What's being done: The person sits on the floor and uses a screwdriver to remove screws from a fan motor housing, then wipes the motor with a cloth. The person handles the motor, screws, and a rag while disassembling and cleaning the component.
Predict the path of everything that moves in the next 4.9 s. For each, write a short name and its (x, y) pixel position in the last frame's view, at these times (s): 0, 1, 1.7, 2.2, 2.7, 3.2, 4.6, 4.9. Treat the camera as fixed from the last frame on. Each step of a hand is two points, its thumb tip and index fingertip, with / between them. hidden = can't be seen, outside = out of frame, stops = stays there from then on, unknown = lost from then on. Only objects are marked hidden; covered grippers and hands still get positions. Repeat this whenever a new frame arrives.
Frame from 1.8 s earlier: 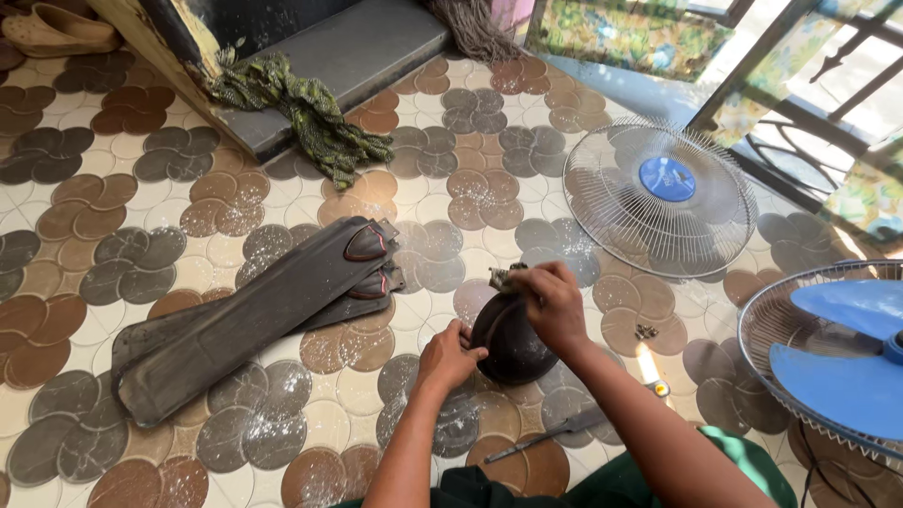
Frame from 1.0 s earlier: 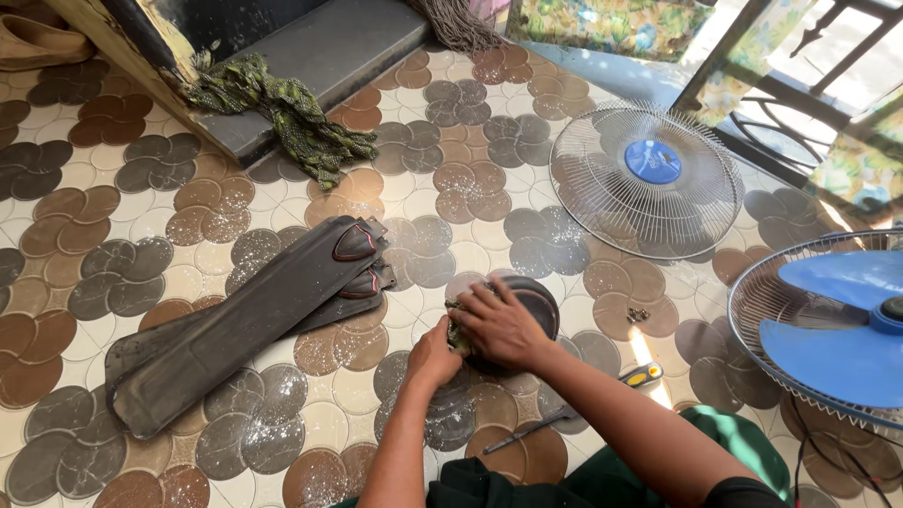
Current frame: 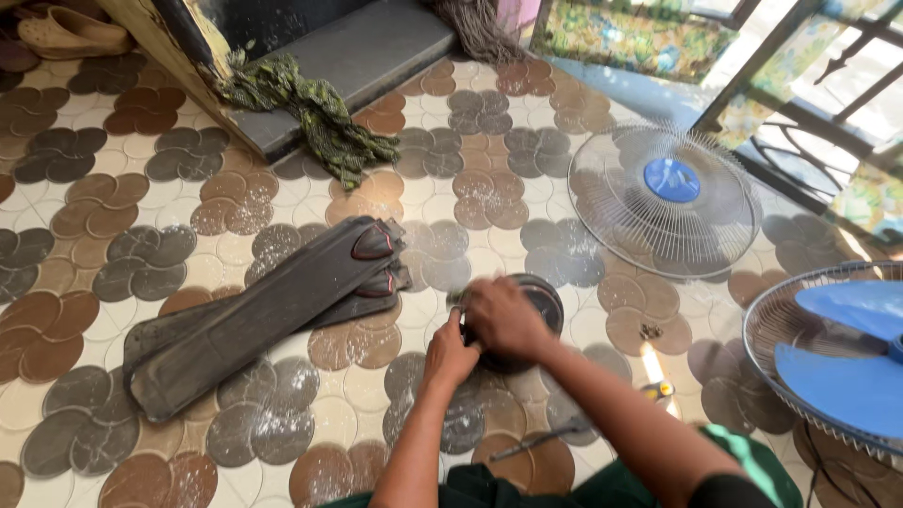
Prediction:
small green patterned rag: (459, 298) (536, 276) (473, 305) (556, 309) (477, 301) (569, 321) (506, 306) (512, 355)
left hand: (484, 341)/(466, 316) (496, 343)/(472, 310) (496, 345)/(467, 318) (497, 348)/(473, 313) (483, 348)/(472, 323) (497, 349)/(473, 314) (480, 321)/(476, 320) (477, 323)/(471, 322)
right hand: (472, 320)/(468, 293) (545, 286)/(544, 282) (474, 301)/(478, 299) (566, 295)/(562, 306) (492, 311)/(491, 301) (578, 320)/(576, 311) (520, 319)/(511, 307) (507, 386)/(496, 371)

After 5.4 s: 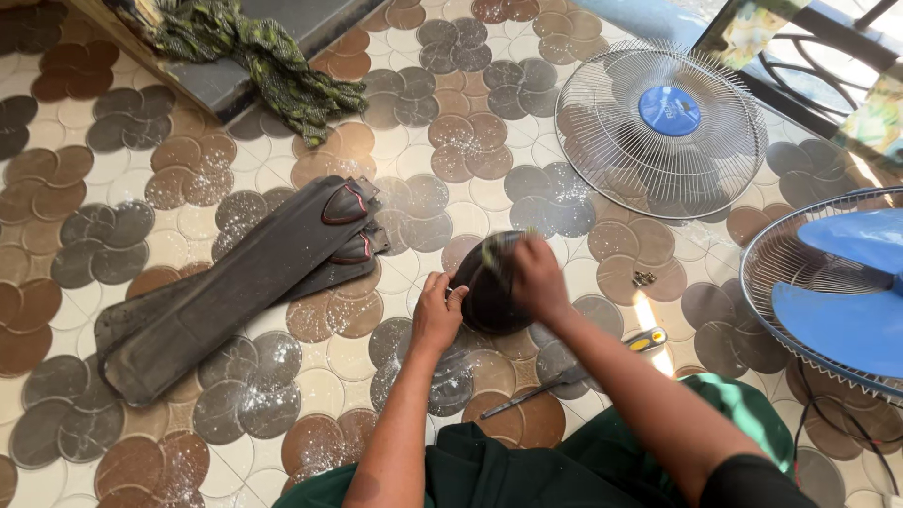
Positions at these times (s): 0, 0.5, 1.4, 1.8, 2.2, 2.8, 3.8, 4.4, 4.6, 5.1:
round black fan motor housing: (497, 284) (501, 281) (503, 274) (505, 275) (504, 274) (502, 273) (485, 259) (444, 243) stops
small green patterned rag: (501, 251) (528, 245) (566, 260) (575, 272) stops
long screwdriver with yellow and grey handle: (571, 375) (571, 375) (571, 375) (596, 363) (697, 304) outside (646, 348) (553, 321) (557, 310) (574, 288)
left hand: (469, 285)/(457, 271) (473, 295)/(456, 258) (471, 293)/(449, 261) (470, 292)/(450, 266) (470, 291)/(450, 264) (470, 287)/(450, 262) (452, 277)/(434, 263) (435, 265)/(400, 251) (437, 266)/(398, 247) (437, 265)/(398, 243)
right hand: (517, 267)/(510, 257) (538, 251)/(530, 242) (572, 293)/(577, 266) (611, 351)/(601, 338) (639, 302)/(660, 293) (610, 271)/(649, 256) (573, 321)/(588, 305) (506, 311)/(500, 276) (515, 310)/(502, 274) (516, 304)/(502, 268)

